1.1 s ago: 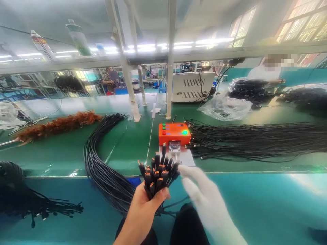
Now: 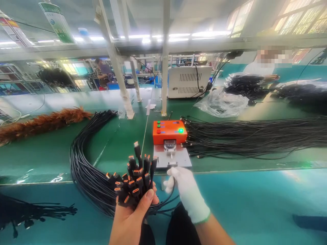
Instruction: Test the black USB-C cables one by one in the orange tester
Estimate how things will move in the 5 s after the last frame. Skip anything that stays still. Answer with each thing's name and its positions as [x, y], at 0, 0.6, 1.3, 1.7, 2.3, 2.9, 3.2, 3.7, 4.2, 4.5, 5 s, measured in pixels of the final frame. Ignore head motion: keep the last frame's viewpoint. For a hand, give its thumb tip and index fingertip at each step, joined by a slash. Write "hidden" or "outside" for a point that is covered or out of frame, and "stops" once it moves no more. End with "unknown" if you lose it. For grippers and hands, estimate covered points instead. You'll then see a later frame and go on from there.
bundle of black USB-C cables: [133, 185] [143, 186] [131, 189] [132, 188] [143, 185] [132, 192] [131, 191] [136, 186] [148, 188] [133, 187] [135, 187]
black USB-C cable: [173, 186] [177, 195] hidden hidden hidden hidden hidden hidden hidden hidden hidden
black USB-C cable: hidden hidden [173, 190] [172, 187] [177, 197] hidden hidden hidden hidden hidden hidden
black USB-C cable: hidden hidden hidden hidden hidden hidden hidden hidden [166, 185] [178, 191] [173, 187]
left hand: [151, 189]/[153, 190] [156, 194]/[157, 192] [148, 192]/[150, 189] [152, 191]/[153, 188] [157, 194]/[155, 190] [150, 195]/[152, 189] [148, 193]/[153, 187] [152, 191]/[154, 183] [162, 195]/[162, 193] [150, 190]/[153, 186] [152, 191]/[156, 193]
right hand: [172, 167]/[168, 173] [180, 178]/[179, 182] [175, 171]/[169, 174] [173, 168]/[168, 171] [178, 179]/[181, 190] [174, 172]/[171, 179] [172, 168]/[168, 174] [171, 169]/[168, 176] [166, 187]/[157, 184] [176, 173]/[173, 181] [172, 168]/[168, 175]

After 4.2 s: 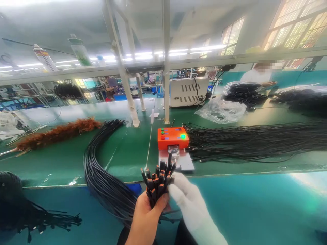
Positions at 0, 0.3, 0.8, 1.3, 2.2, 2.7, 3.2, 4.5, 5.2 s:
bundle of black USB-C cables: [156, 185] [143, 183] [145, 184] [145, 183] [140, 189] [142, 188] [150, 184] [145, 185] [154, 183]
black USB-C cable: [171, 181] [182, 190] [178, 188] [177, 188] hidden hidden hidden hidden hidden
black USB-C cable: hidden hidden hidden hidden [180, 189] [177, 187] [182, 196] hidden hidden
left hand: [168, 191]/[168, 190] [158, 186]/[161, 184] [160, 186]/[163, 189] [158, 185]/[159, 185] [155, 187]/[155, 182] [158, 188]/[158, 186] [162, 187]/[164, 189] [159, 186]/[164, 191] [166, 187]/[168, 194]
right hand: [172, 183]/[164, 182] [180, 174]/[178, 182] [176, 170]/[173, 177] [176, 169]/[173, 176] [177, 173]/[177, 181] [175, 170]/[174, 177] [179, 181]/[183, 189] [175, 169]/[177, 177] [177, 179]/[173, 179]

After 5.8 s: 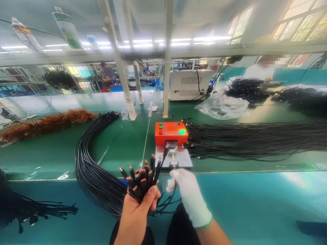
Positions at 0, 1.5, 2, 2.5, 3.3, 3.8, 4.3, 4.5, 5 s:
bundle of black USB-C cables: [142, 184] [134, 187] [136, 186] [146, 180] [140, 181] [147, 183] [144, 180] [147, 180] [154, 180]
black USB-C cable: hidden hidden hidden hidden [175, 186] [173, 183] [173, 185] [178, 196] hidden
left hand: [156, 185]/[159, 193] [151, 185]/[152, 184] [154, 185]/[152, 181] [159, 185]/[158, 183] [155, 183]/[158, 185] [160, 185]/[163, 192] [157, 184]/[162, 188] [159, 185]/[161, 188] [166, 190]/[165, 188]
right hand: [173, 170]/[172, 177] [175, 171]/[174, 179] [173, 168]/[171, 173] [177, 178]/[183, 187] [177, 172]/[177, 176] [174, 168]/[174, 173] [174, 171]/[174, 174] [176, 185]/[177, 188] [173, 180]/[169, 173]

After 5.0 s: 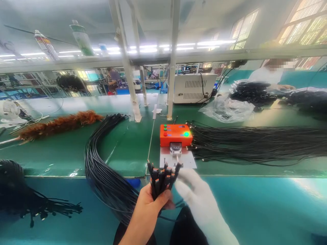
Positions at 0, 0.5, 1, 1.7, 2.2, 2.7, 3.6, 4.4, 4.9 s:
bundle of black USB-C cables: [160, 180] [146, 178] [146, 180] [161, 182] [149, 181] [153, 179] [153, 175] stops
black USB-C cable: [177, 171] [180, 187] [179, 186] hidden hidden hidden hidden hidden hidden
black USB-C cable: hidden hidden hidden [176, 176] [180, 188] [179, 186] hidden hidden hidden
left hand: [171, 189]/[170, 188] [161, 180]/[160, 180] [162, 181]/[160, 181] [171, 186]/[172, 183] [163, 183]/[163, 188] [161, 184]/[162, 176] [161, 181]/[164, 184] [162, 181]/[162, 179] [163, 180]/[163, 179]
right hand: [178, 180]/[174, 173] [180, 170]/[176, 176] [179, 167]/[174, 172] [180, 170]/[175, 170] [178, 172]/[175, 176] [177, 170]/[174, 174] [176, 175]/[173, 182] [178, 169]/[178, 178] [177, 172]/[177, 181]

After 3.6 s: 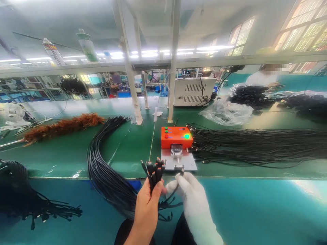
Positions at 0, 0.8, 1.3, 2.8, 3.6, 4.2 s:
right hand: [177, 175]/[174, 182] [179, 169]/[179, 178] [178, 172]/[178, 182] [178, 169]/[175, 175] [181, 175]/[177, 181] [179, 171]/[176, 175]

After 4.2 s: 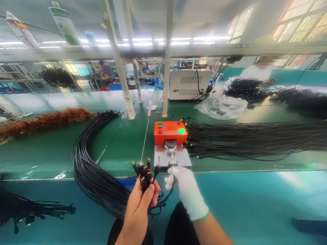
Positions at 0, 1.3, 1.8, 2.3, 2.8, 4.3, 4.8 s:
bundle of black USB-C cables: [145, 177] [149, 178] [149, 177] [150, 175] [152, 176] [149, 176] [154, 178]
black USB-C cable: hidden hidden hidden hidden [179, 169] [173, 185] hidden
left hand: [153, 183]/[156, 183] [158, 184]/[158, 184] [157, 183]/[158, 183] [158, 182]/[159, 181] [160, 183]/[162, 184] [158, 181]/[157, 178] [163, 186]/[164, 181]
right hand: [173, 168]/[169, 172] [172, 170]/[172, 178] [171, 169]/[171, 175] [170, 167]/[170, 175] [180, 176]/[181, 168] [172, 168]/[169, 174] [172, 179]/[167, 176]

